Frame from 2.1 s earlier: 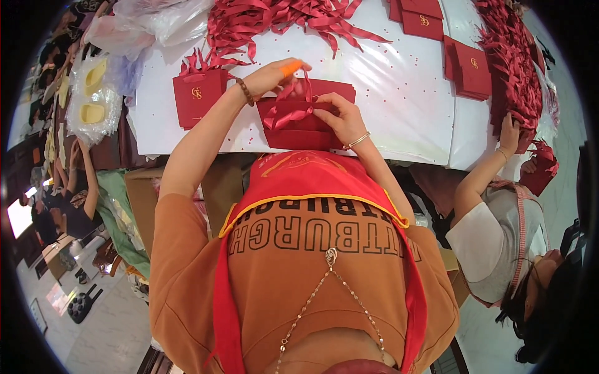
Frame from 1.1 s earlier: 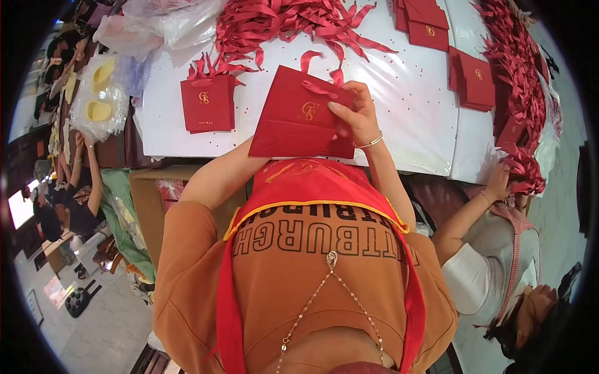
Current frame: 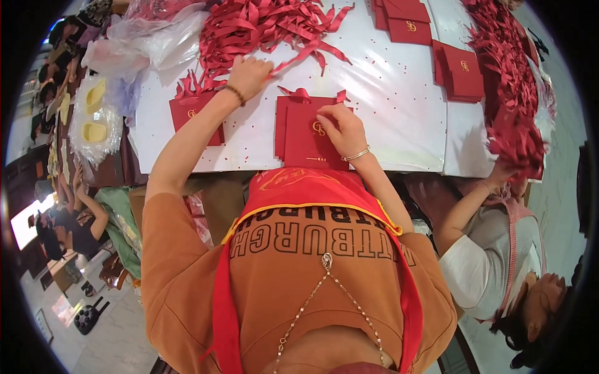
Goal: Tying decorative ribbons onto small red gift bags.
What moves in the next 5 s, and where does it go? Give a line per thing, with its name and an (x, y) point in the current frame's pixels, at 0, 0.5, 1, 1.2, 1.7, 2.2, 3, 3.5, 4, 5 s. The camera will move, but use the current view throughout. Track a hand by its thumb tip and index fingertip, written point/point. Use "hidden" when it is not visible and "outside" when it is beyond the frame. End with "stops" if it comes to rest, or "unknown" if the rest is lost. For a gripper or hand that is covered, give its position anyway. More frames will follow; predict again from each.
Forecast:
red gift bag with gold logo: (315, 134) (314, 135) (317, 135) (318, 142) (319, 142) (315, 143) (309, 144) (310, 143) (311, 141) (307, 144)
red satin ribbon: (302, 93) (300, 94) (306, 93) (302, 95) (308, 95) (303, 94) (294, 95) (315, 93) (319, 91) (312, 92)
red satin ribbon: (292, 61) (285, 64) (271, 115) (240, 115) (240, 118) (242, 118) (265, 134) (265, 134) (268, 132) (296, 122)
left hand: (267, 71)/(270, 68) (287, 63)/(282, 61) (283, 95)/(291, 90) (296, 116)/(301, 111) (301, 115)/(300, 112) (303, 115)/(304, 110) (292, 117)/(293, 120) (284, 76)/(281, 79) (271, 97)/(267, 97) (317, 123)/(317, 119)
right hand: (324, 118)/(326, 111) (312, 118)/(312, 114) (315, 117)/(314, 104) (313, 120)/(313, 108) (313, 124)/(312, 109) (309, 123)/(307, 108) (301, 128)/(303, 116) (307, 122)/(310, 111) (306, 122)/(310, 107) (329, 128)/(333, 115)

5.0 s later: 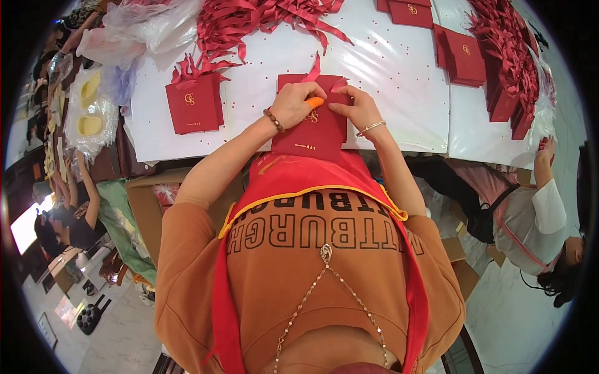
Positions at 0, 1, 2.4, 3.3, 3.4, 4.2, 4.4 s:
red gift bag with gold logo: (309, 124) (309, 129) (304, 130) (295, 128) (294, 128) (295, 127) (293, 122)
red satin ribbon: (314, 71) (309, 74) (308, 74) (306, 69) (307, 69) (298, 77) (298, 75)
red satin ribbon: (298, 101) (269, 113) (266, 108) (263, 122) (263, 122) (272, 115) (273, 107)
left hand: (319, 101)/(319, 98) (317, 101)/(321, 92) (314, 106)/(321, 94) (306, 93)/(307, 97) (307, 88)/(308, 92) (283, 80)/(297, 70) (285, 74)/(300, 65)
right hand: (331, 107)/(335, 95) (329, 106)/(329, 97) (326, 107)/(327, 97) (313, 109)/(314, 101) (313, 109)/(314, 102) (319, 109)/(320, 100) (319, 107)/(320, 99)

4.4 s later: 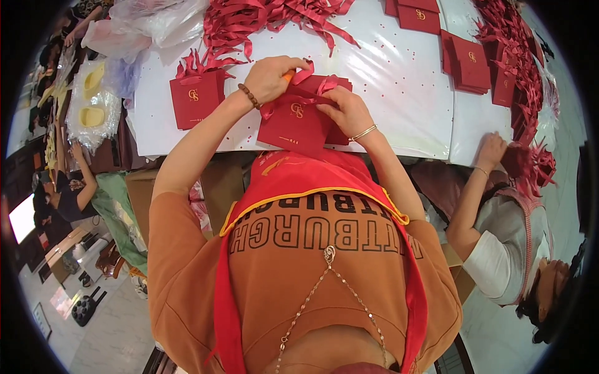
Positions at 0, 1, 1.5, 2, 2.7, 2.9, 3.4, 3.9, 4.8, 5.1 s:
red gift bag with gold logo: (295, 119) (288, 122) (297, 113) (198, 92) (188, 98) stops
red gift bag with gold logo: hidden (331, 89) (321, 98) (310, 107) (313, 109) (313, 108) (315, 109) (314, 114) stops
red satin ribbon: (303, 74) (286, 57) (287, 58) (193, 54) hidden hidden hidden hidden hidden hidden
red satin ribbon: (276, 105) (291, 94) (301, 85) (197, 67) (182, 78) stops
red satin ribbon: hidden hidden hidden hidden (331, 33) (322, 44) (224, 70) (234, 109) stops
left hand: (290, 72)/(305, 64) (275, 28)/(281, 33) (279, 79)/(297, 79) (181, 87)/(178, 75) (321, 47)/(330, 38) (319, 51)/(322, 48) (199, 32)/(206, 22) (290, 96)/(289, 94) (295, 92)/(293, 90) (298, 92)/(296, 91)
right hand: (322, 107)/(323, 99) (304, 116)/(310, 88) (315, 92)/(324, 73) (312, 87)/(315, 73) (312, 99)/(311, 91) (327, 98)/(327, 90) (305, 92)/(309, 74) (304, 98)/(309, 83) (307, 95)/(309, 86) (308, 95)/(309, 84)

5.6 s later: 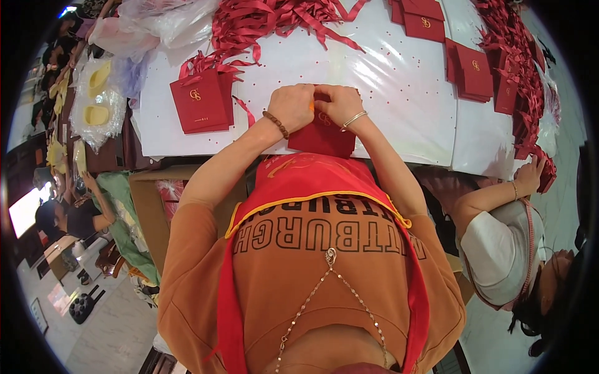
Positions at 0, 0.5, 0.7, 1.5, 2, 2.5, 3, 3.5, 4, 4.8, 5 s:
red satin ribbon: (247, 112) (271, 129) (273, 133) (299, 97) (279, 88) (308, 88) (312, 79) (277, 107) stops
left hand: (309, 97)/(304, 95) (301, 94)/(297, 96) (298, 105)/(296, 108) (299, 115)/(300, 81) (225, 98)/(236, 77) (298, 96)/(298, 92) (311, 88)/(305, 84) (330, 103)/(330, 100) stops
right hand: (314, 102)/(311, 90) (309, 109)/(311, 99) (308, 112)/(311, 103) (321, 92)/(323, 80) (323, 100)/(326, 90) (309, 106)/(311, 94) (339, 105)/(343, 95) (340, 108)/(343, 99) stops

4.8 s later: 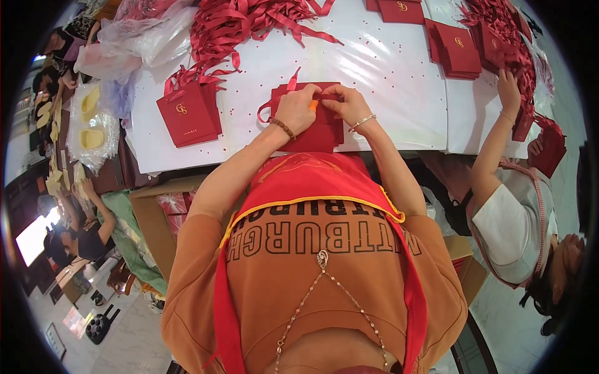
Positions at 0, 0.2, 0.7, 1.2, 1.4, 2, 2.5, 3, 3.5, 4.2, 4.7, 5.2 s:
red gift bag with gold logo: (306, 122) (306, 122) (298, 125) (297, 125) (296, 125) (294, 125) (287, 130) (286, 121) (321, 117) (313, 118) stops
red satin ribbon: (264, 110) (266, 110) (289, 122) (286, 125) (303, 118) (297, 124) (299, 87) (312, 79) (306, 82) (300, 82) stops
red satin ribbon: hidden hidden hidden hidden hidden hidden hidden hidden hidden (236, 59) (262, 86) (260, 128)
left hand: (313, 100)/(316, 91) (316, 100)/(317, 93) (313, 96)/(307, 97) (309, 95)/(309, 100) (305, 77)/(305, 83) (314, 80)/(310, 82) (304, 53)/(297, 57) (303, 97)/(318, 93) (256, 67)/(258, 59) (253, 77)/(256, 71) (280, 124)/(281, 124) (277, 97)/(280, 96)
right hand: (324, 102)/(324, 96) (325, 103)/(325, 96) (318, 110)/(318, 102) (315, 112)/(317, 104) (316, 114)/(318, 107) (314, 115)/(315, 106) (309, 124)/(307, 112) (319, 113)/(322, 100) (337, 100)/(346, 81) (314, 101)/(314, 96) (317, 100)/(313, 91) (313, 96)/(311, 85)

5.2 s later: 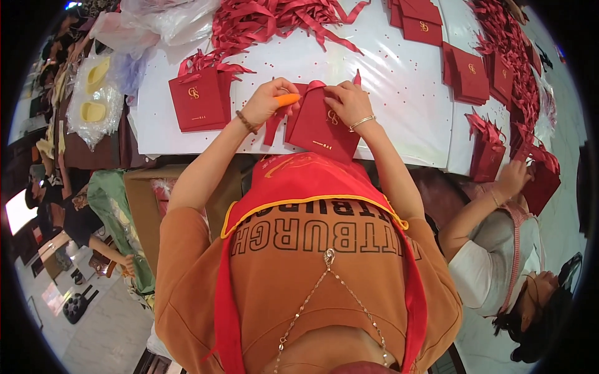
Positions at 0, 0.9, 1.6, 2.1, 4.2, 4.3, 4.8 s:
red gift bag with gold logo: (327, 124) (326, 131) (325, 131) (322, 131) (319, 128) (321, 127) (312, 127)
red satin ribbon: (317, 85) (315, 89) (353, 87) (351, 86) (306, 89) (308, 88) hidden
red satin ribbon: (273, 123) (277, 75) (278, 73) (278, 69) (272, 82) (269, 79) (288, 114)
left hand: (294, 96)/(297, 95) (310, 100)/(311, 96) (307, 104)/(308, 102) (307, 108)/(309, 102) (256, 49)/(253, 49) (240, 46)/(239, 46) (298, 92)/(300, 86)
right hand: (328, 100)/(327, 89) (321, 110)/(318, 97) (319, 110)/(316, 99) (316, 109)/(312, 101) (318, 106)/(321, 97) stops

